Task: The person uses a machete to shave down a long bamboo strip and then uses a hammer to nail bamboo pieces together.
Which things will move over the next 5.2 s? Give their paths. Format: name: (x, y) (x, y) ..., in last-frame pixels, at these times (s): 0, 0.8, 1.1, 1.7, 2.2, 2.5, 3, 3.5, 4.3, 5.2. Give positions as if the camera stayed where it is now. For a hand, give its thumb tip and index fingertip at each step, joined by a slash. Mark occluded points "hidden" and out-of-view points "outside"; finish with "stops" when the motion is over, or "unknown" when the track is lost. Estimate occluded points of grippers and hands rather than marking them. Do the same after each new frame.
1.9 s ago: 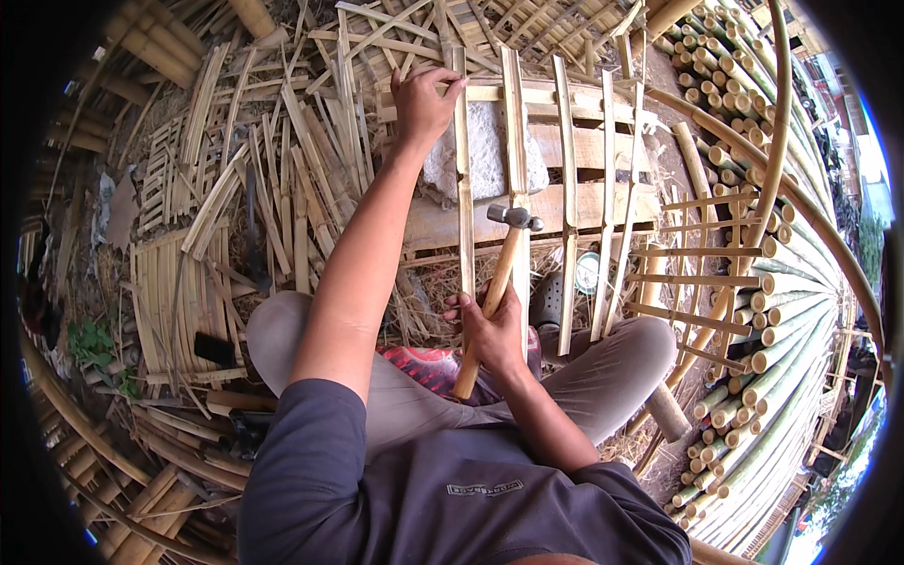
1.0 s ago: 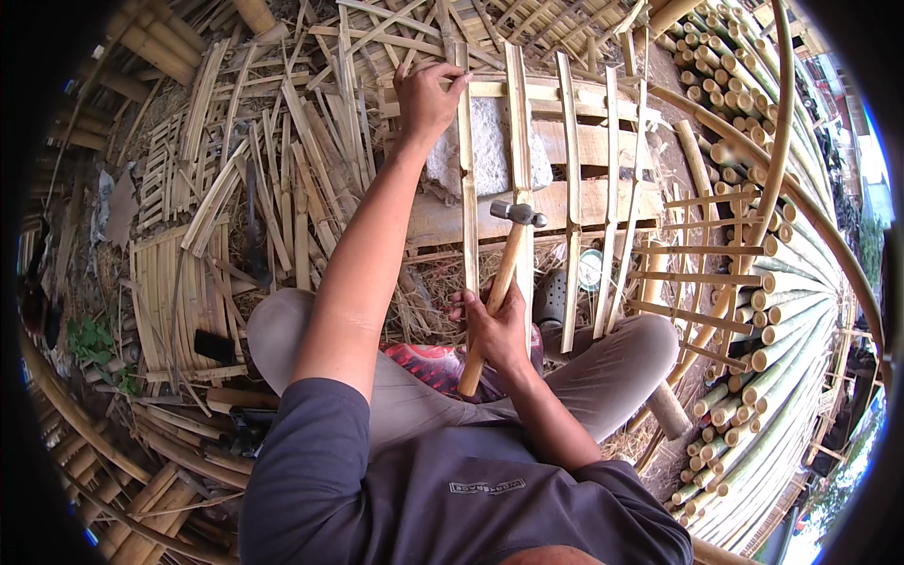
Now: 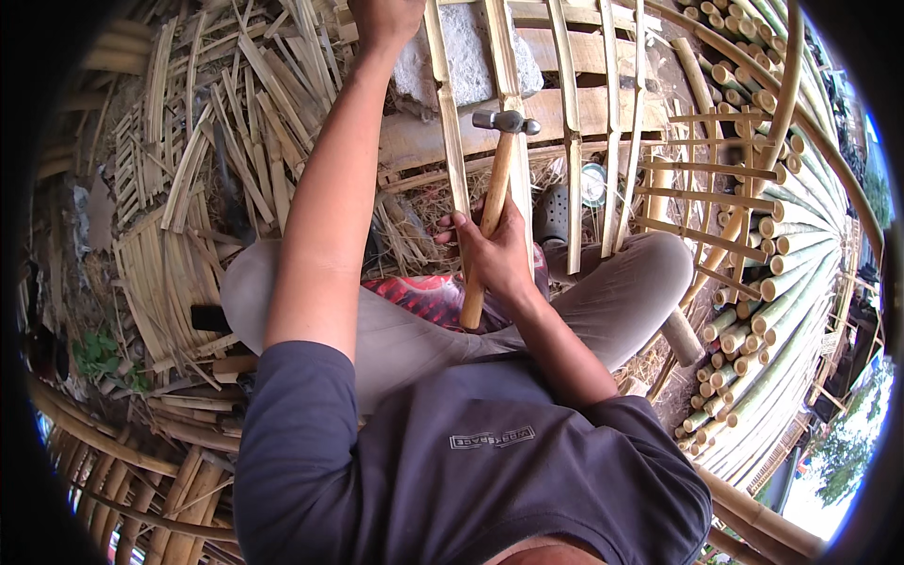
right hand: (458, 214)/(475, 204) (458, 216)/(474, 204) (458, 215)/(474, 204) (460, 216)/(475, 203) (459, 217)/(474, 208) (459, 217)/(475, 208) (459, 217)/(474, 206) (460, 218)/(474, 202) (473, 205)/(472, 201) (498, 208)/(490, 198)

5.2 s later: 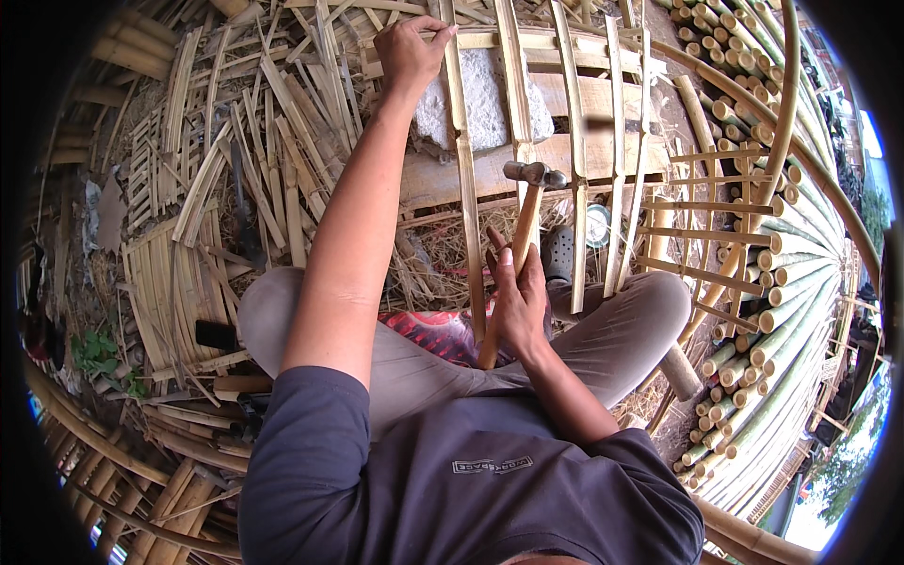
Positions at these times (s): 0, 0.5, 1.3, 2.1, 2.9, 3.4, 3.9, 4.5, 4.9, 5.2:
ball-peen hammer with wooden handle: (523, 233) (598, 196) (514, 180) (515, 181) (525, 178) (536, 68) (516, 45) (527, 35) (508, 47) (505, 45)
right hand: (508, 249)/(500, 239) (571, 210)/(564, 207) (479, 209)/(502, 204) (478, 209)/(504, 202) (505, 192)/(515, 202) (538, 86)/(550, 94) (513, 51)/(522, 58) (519, 46)/(531, 57) (508, 61)/(517, 68) (507, 59)/(517, 68)

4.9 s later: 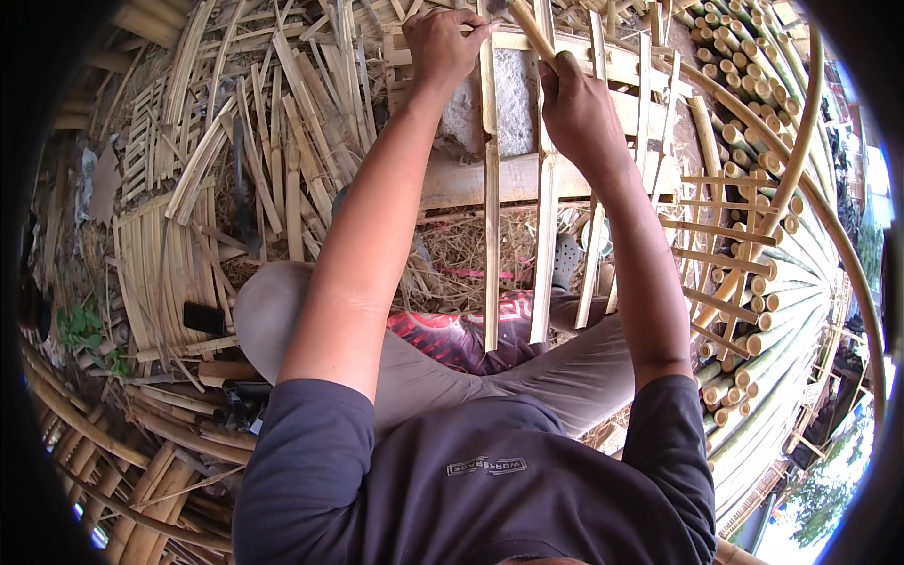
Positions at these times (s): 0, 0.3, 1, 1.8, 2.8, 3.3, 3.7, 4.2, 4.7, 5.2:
ball-peen hammer with wooden handle: (547, 54) (544, 51) (543, 57) (550, 69) (513, 230) (517, 226) (516, 223) (525, 227) (580, 226) (567, 229)
left hand: (498, 29)/(480, 28) (497, 30)/(480, 27) (493, 27)/(483, 24) (494, 29)/(483, 30) (489, 32)/(474, 31) (437, 124)/(425, 121) (490, 176)/(501, 191) (492, 177)/(503, 202) stops
right hand: (545, 68)/(551, 76) (545, 67)/(552, 76) (542, 68)/(551, 84) (548, 83)/(556, 95) (478, 277)/(513, 255) (483, 270)/(512, 251) (483, 264)/(511, 239) (486, 268)/(514, 242) (536, 257)/(567, 257) (526, 261)/(556, 260)

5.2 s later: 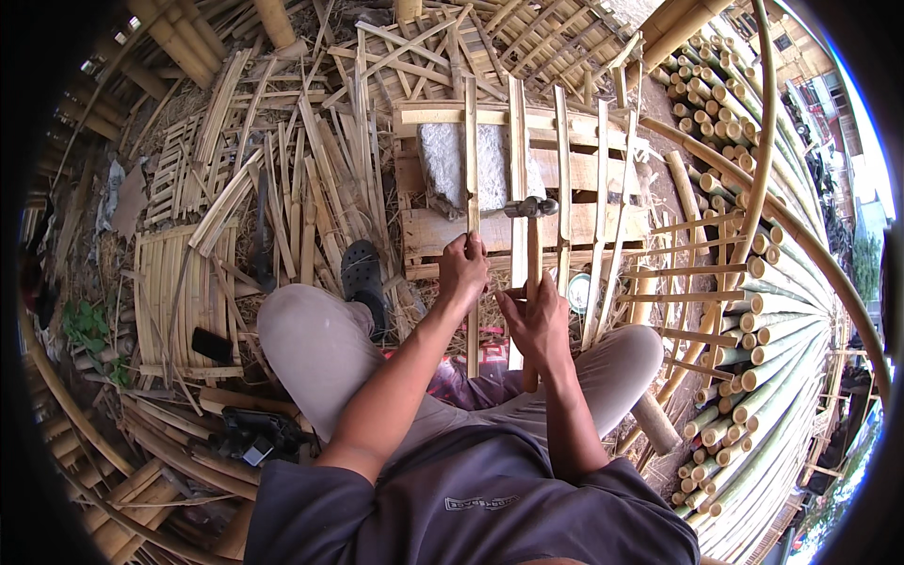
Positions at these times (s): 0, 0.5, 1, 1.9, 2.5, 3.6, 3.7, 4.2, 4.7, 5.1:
ball-peen hammer with wooden handle: (535, 266) (536, 267) (540, 262) (540, 205) (520, 123) (520, 120) (522, 120) (529, 92) (517, 124) (534, 88)
right hand: (502, 294)/(528, 293) (505, 291)/(528, 295) (510, 281)/(533, 292) (535, 216)/(544, 235) (515, 126)/(527, 136) (516, 118)/(527, 129) (520, 119)/(530, 133) (526, 99)/(534, 110) (515, 129)/(524, 136) (528, 101)/(531, 109)

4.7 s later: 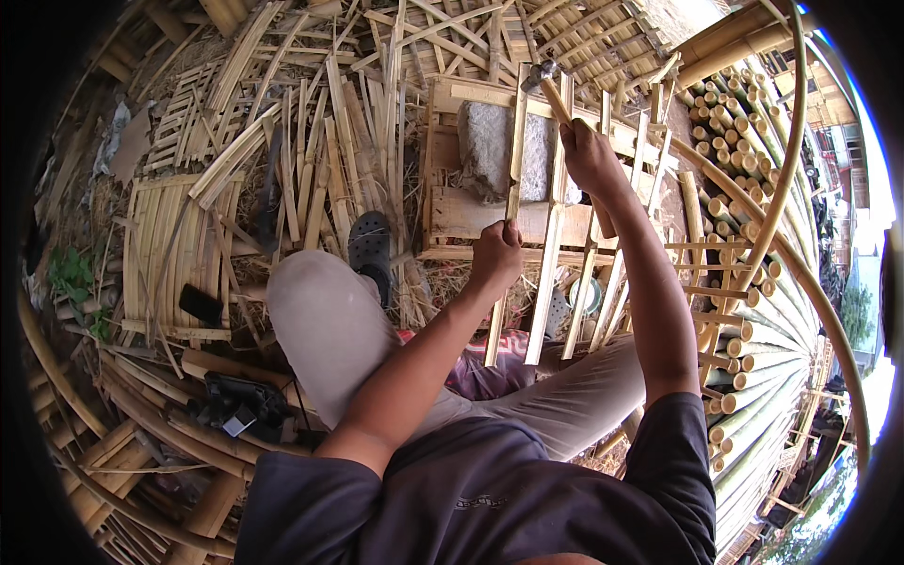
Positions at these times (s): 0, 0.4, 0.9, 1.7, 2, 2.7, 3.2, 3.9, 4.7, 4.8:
ball-peen hammer with wooden handle: (565, 120) (593, 90) (574, 113) (565, 132) (582, 123) (604, 134) (603, 142) (588, 135) (587, 112) (585, 117)
left hand: (511, 220)/(511, 240) (509, 220)/(509, 241) (510, 221)/(511, 243) (513, 224)/(513, 247) (513, 224)/(514, 247) (516, 229)/(515, 252) (517, 231)/(518, 254) stops
right hand: (563, 125)/(569, 133) (586, 101)/(585, 109) (572, 120)/(576, 130) (563, 139)/(572, 142) (582, 137)/(593, 139) (597, 142)/(606, 142) (600, 145)/(603, 146) (593, 140)/(596, 132) (588, 117)/(596, 132) (587, 123)/(594, 136)

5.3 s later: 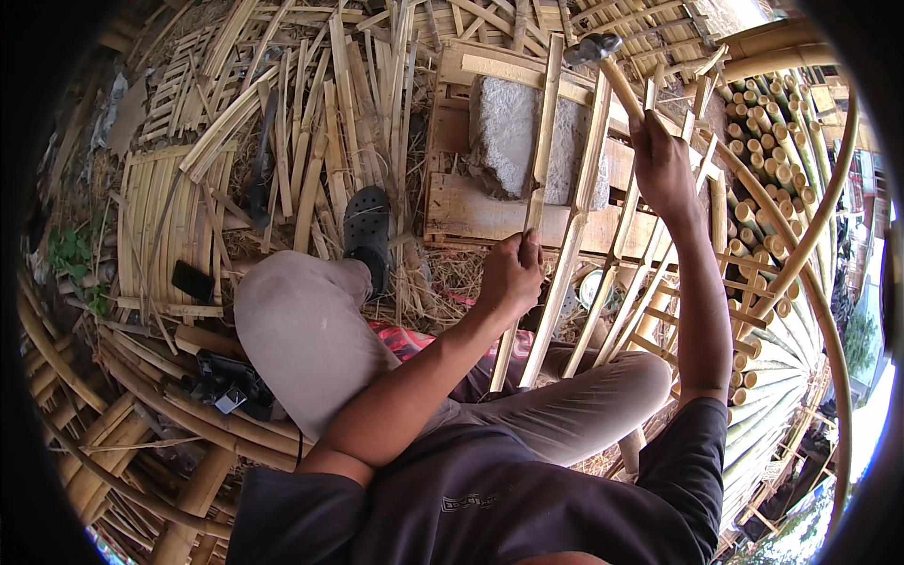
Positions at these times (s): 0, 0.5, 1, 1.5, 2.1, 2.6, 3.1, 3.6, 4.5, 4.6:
ball-peen hammer with wooden handle: (631, 106) (673, 88) (639, 109) (640, 116) (626, 112) (622, 110) (614, 116) (633, 113) (656, 144) (616, 123)
right hand: (633, 121)/(640, 134) (668, 104)/(664, 123) (635, 126)/(640, 141) (637, 133)/(642, 149) (626, 130)/(634, 146) (624, 128)/(631, 142) (615, 131)/(622, 143) (632, 132)/(632, 146) (634, 146)/(644, 155) (617, 141)/(627, 145)

